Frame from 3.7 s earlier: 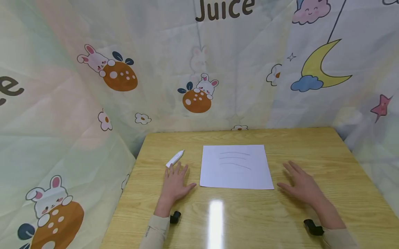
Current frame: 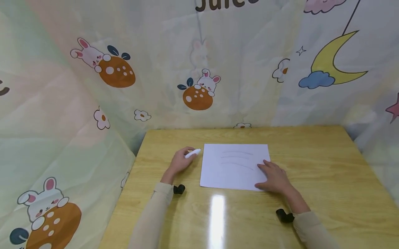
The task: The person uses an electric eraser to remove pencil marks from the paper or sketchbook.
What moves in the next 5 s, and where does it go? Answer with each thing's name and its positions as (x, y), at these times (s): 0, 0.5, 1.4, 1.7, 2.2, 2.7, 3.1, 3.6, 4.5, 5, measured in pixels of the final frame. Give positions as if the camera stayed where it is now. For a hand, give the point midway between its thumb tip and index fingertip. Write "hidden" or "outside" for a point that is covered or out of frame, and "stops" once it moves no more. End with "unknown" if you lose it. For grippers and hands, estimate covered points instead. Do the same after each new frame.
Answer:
white electric eraser: (192, 154) (201, 154) (209, 153) (211, 153) (212, 153) (212, 151) stops
left hand: (197, 153) (205, 154) (213, 154) (215, 154) (217, 153) stops

